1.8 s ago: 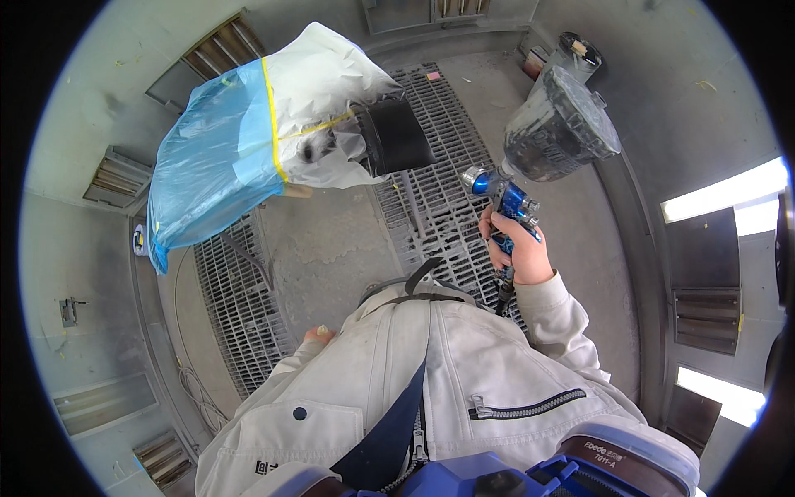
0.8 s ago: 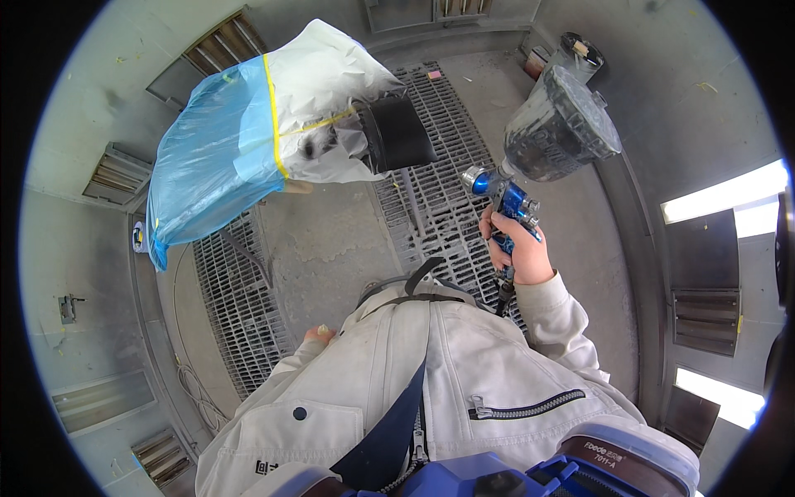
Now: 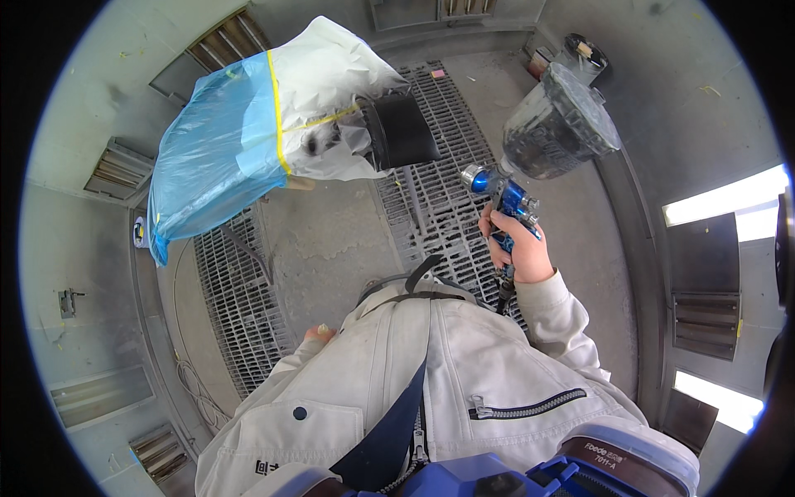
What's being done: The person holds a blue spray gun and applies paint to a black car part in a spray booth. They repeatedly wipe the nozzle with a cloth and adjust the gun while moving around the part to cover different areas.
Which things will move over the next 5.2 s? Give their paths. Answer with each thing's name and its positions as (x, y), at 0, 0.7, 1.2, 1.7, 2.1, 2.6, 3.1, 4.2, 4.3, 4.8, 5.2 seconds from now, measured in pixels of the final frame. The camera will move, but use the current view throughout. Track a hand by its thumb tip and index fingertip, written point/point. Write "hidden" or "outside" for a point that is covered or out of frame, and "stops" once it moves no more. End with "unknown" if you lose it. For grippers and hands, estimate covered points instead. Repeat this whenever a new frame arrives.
blue spray gun with paint cup: (515, 186) (513, 187) (513, 186) (514, 187) (515, 191) (515, 196) (486, 202) (457, 234) (452, 233) (443, 223) (439, 216)
left hand: (336, 328)/(328, 333) (335, 327)/(329, 331) (335, 326)/(330, 330) (335, 327)/(330, 331) (332, 326)/(328, 330) (332, 322)/(326, 324) (316, 324)/(310, 324) (296, 292)/(289, 293) (295, 292)/(288, 294) (306, 297)/(299, 297) (306, 301)/(298, 300)

